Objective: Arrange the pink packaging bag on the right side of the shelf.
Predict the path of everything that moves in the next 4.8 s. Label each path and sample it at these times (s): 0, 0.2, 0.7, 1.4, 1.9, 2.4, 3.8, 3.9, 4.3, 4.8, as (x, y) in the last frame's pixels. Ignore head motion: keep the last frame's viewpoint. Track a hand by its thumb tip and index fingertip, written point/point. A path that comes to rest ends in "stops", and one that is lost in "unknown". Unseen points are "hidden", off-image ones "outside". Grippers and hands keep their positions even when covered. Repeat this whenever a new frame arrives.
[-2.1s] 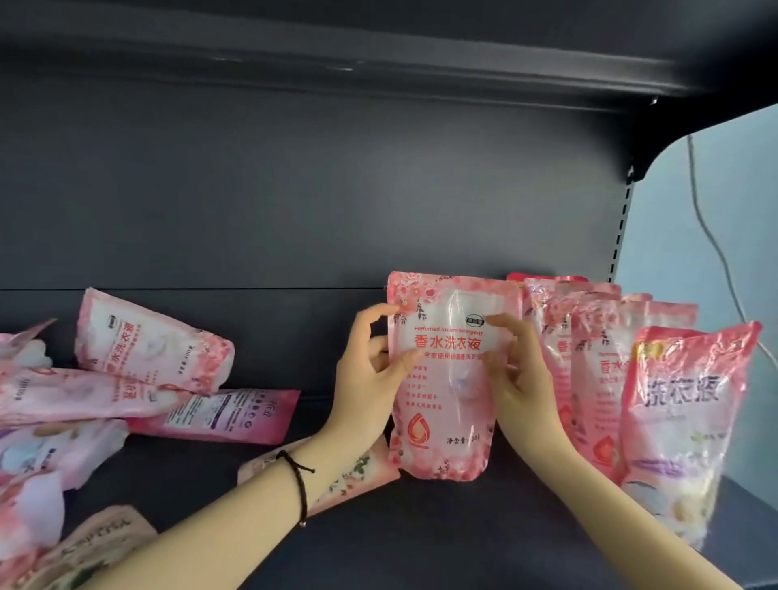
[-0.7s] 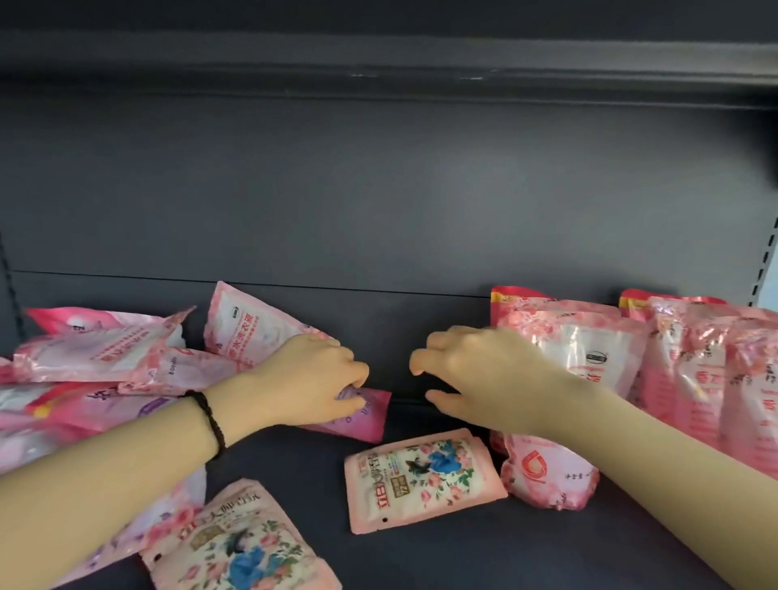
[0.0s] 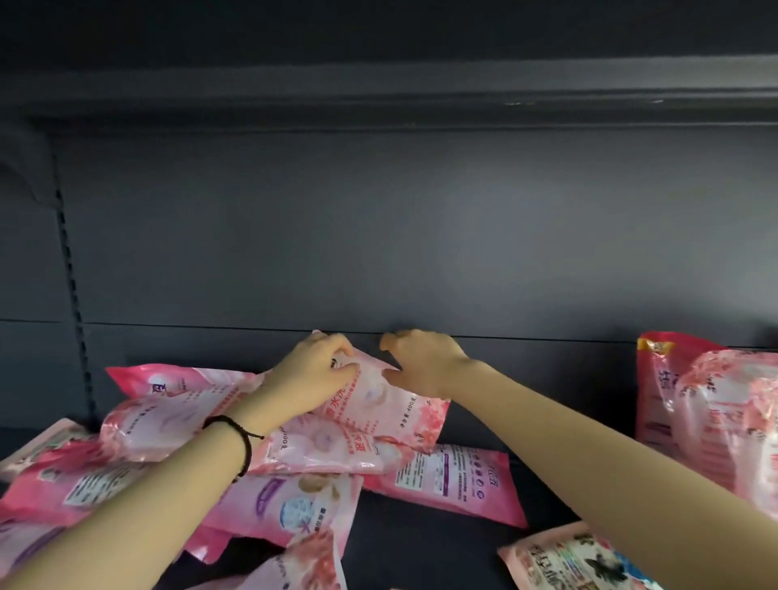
light pink floral detergent pouch: (379, 399) (374, 404) (405, 356) (534, 391) outside outside outside stops
light pink floral detergent pouch: (322, 446) (322, 446) (322, 446) (322, 446) (322, 446) (322, 446) (322, 446) (322, 446) (352, 440) (378, 386)
left hand: (355, 364)/(354, 354) (345, 357)/(342, 346) (364, 329)/(355, 326) (513, 340)/(498, 349) outside outside (367, 443)/(353, 439) (373, 442)/(366, 434) (372, 405)/(367, 384) (369, 348)/(353, 331)
right hand: (385, 365)/(388, 348) (363, 363)/(373, 372) (439, 330)/(435, 342) (623, 368)/(616, 367) outside outside (452, 452)/(450, 438) (414, 447)/(437, 447) (391, 436)/(398, 439) (435, 330)/(440, 338)

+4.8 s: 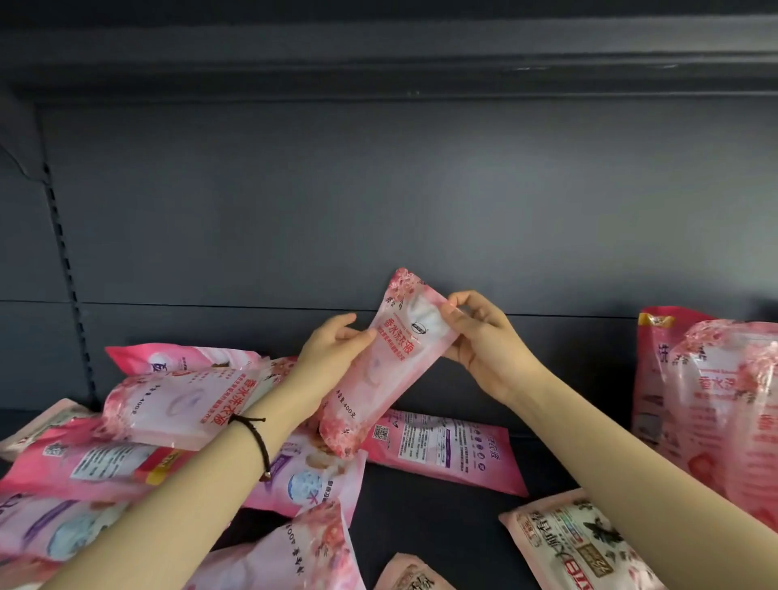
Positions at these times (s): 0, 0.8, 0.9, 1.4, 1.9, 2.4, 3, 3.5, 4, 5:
light pink floral detergent pouch: (383, 361) (392, 343) (416, 341) outside outside outside outside stops
hot pink detergent pouch: (444, 449) (444, 449) (444, 449) (444, 449) (444, 449) (444, 449) (444, 449) (444, 449) (477, 457) (433, 377)
left hand: (372, 325)/(355, 309) (365, 297)/(359, 307) (379, 291)/(373, 299) (688, 349)/(632, 299) outside outside outside (519, 498)/(501, 479) (464, 481)/(458, 444) (396, 338)/(402, 349)
right hand: (440, 306)/(445, 313) (424, 331)/(416, 323) (450, 316)/(442, 310) outside/(761, 356) outside outside outside (643, 523)/(609, 486) (524, 453)/(514, 441) (494, 360)/(502, 339)

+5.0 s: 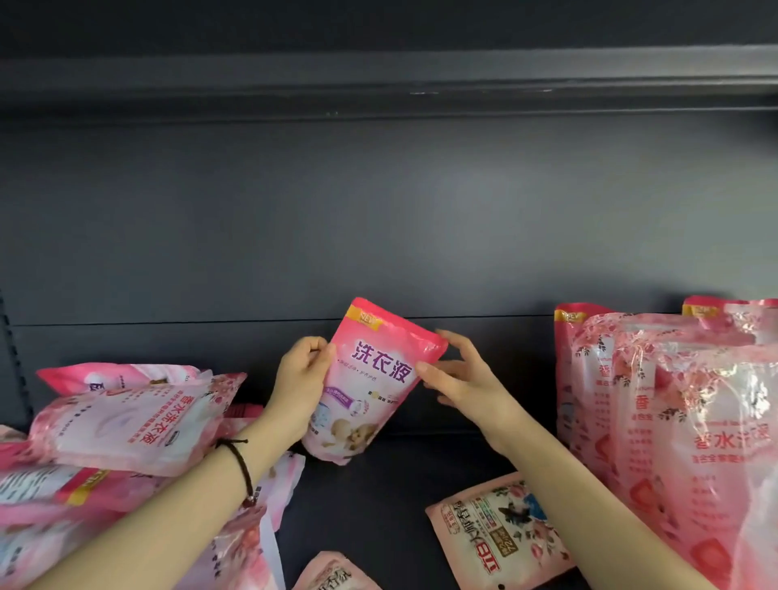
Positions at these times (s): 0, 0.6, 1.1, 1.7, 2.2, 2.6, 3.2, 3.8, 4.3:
hot pink detergent pouch: (368, 381) (397, 404) (447, 374) (456, 382) (454, 324) stops
light pink floral detergent pouch: (134, 423) (134, 423) (134, 423) (134, 423) (134, 423) (166, 431) (147, 393) (169, 325) (396, 369)
left hand: (329, 345)/(335, 355) (374, 424)/(372, 368) (432, 404)/(431, 354) (408, 402)/(402, 384) (275, 418)/(280, 400) (171, 415)/(180, 401) (177, 336)/(190, 327) (146, 261)/(154, 278) (358, 320)/(369, 327)
right hand: (414, 362)/(427, 341) (412, 423)/(436, 342) (475, 402)/(458, 345) (468, 389)/(467, 366) (359, 435)/(338, 406) (242, 430)/(248, 406) (193, 334)/(185, 343) (209, 330)/(225, 317) (440, 340)/(434, 331)

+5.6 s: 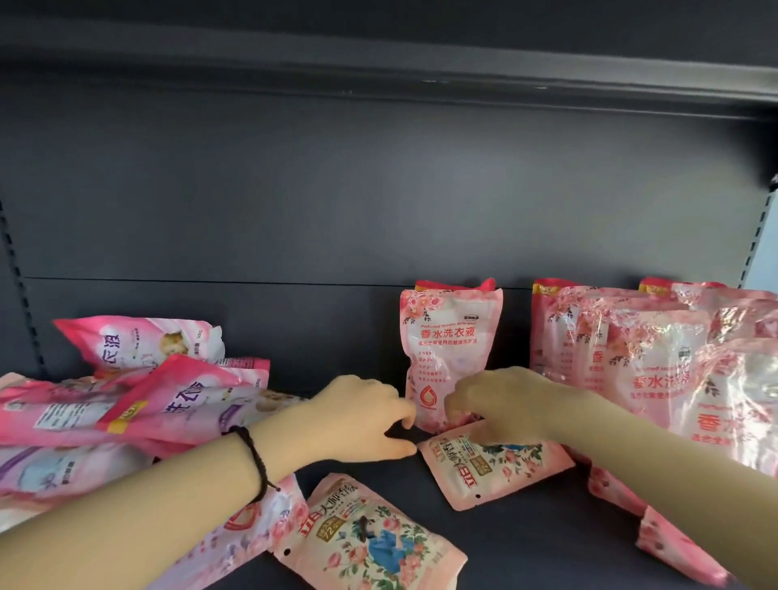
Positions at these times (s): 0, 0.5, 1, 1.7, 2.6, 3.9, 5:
small peach illustrated pouch: (496, 462) (494, 469) (476, 401) (461, 392) (445, 401) stops
hot pink detergent pouch: (188, 408) (188, 408) (188, 408) (188, 408) (188, 408) (201, 365) (366, 364)
left hand: (420, 441)/(414, 416) (403, 457)/(394, 437) (409, 359)/(407, 358) (429, 385)/(432, 382) (241, 389)/(213, 381) (140, 327)/(165, 333) (351, 302)/(358, 286)
right hand: (462, 430)/(447, 417) (458, 464)/(434, 440) (465, 347)/(472, 349) (486, 395)/(488, 380) (340, 380)/(330, 354) (234, 308)/(231, 313) (433, 309)/(421, 315)

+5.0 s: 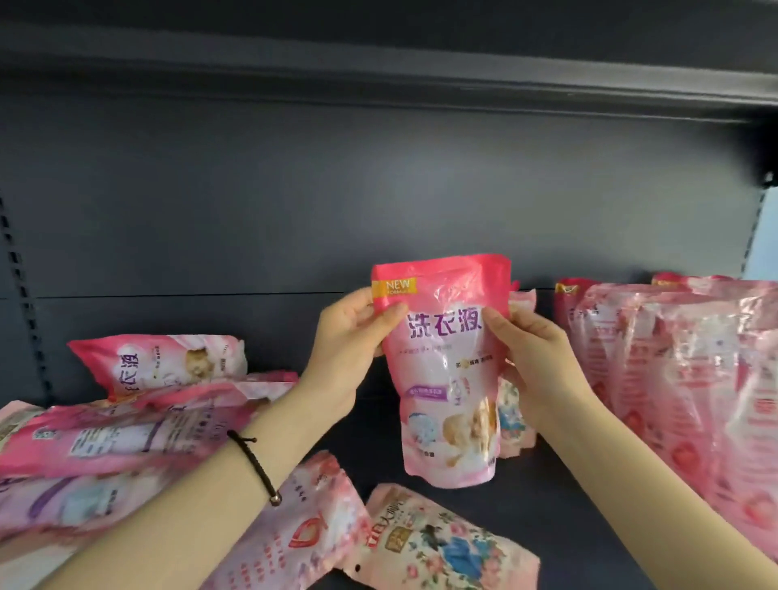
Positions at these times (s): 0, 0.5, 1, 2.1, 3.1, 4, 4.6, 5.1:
hot pink detergent pouch: (445, 367) (546, 404) (527, 370) stops
small peach illustrated pouch: (444, 545) (444, 545) (444, 545) (493, 505) (573, 453) stops
hot pink detergent pouch: (160, 362) (160, 362) (160, 362) (160, 362) (160, 362) (160, 362) (137, 363) (171, 300)
left hand: (404, 308)/(410, 291) (501, 346)/(506, 331) (471, 458)/(458, 441) (429, 463)/(389, 396) (467, 425)/(441, 429) (177, 357)/(178, 343) (106, 329)/(109, 319) (115, 277)/(130, 284)
right hand: (483, 311)/(473, 317) (575, 364)/(572, 360) (528, 425)/(522, 438) (492, 426)/(489, 439) (581, 340)/(568, 329) (260, 336)/(256, 326) (157, 338)/(166, 340) (215, 274)/(212, 292)

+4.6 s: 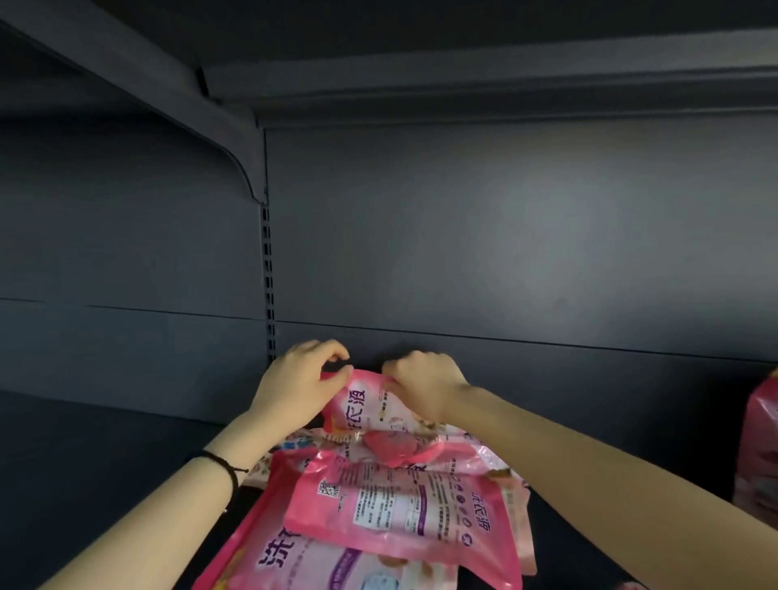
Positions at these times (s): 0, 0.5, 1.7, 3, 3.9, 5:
hot pink detergent pouch: (374, 405) (427, 345) (653, 434) stops
light pink floral detergent pouch: outside outside outside outside (640, 473) (666, 476)
left hand: (352, 366)/(349, 354) (381, 317)/(375, 320) (568, 361)/(559, 370) outside/(550, 574) (566, 447)/(579, 438) (400, 440)/(392, 412)
right hand: (389, 378)/(392, 380) (467, 318)/(464, 339) (659, 417)/(648, 412) (612, 566)/outside (719, 493)/(714, 490) (470, 436)/(443, 409)

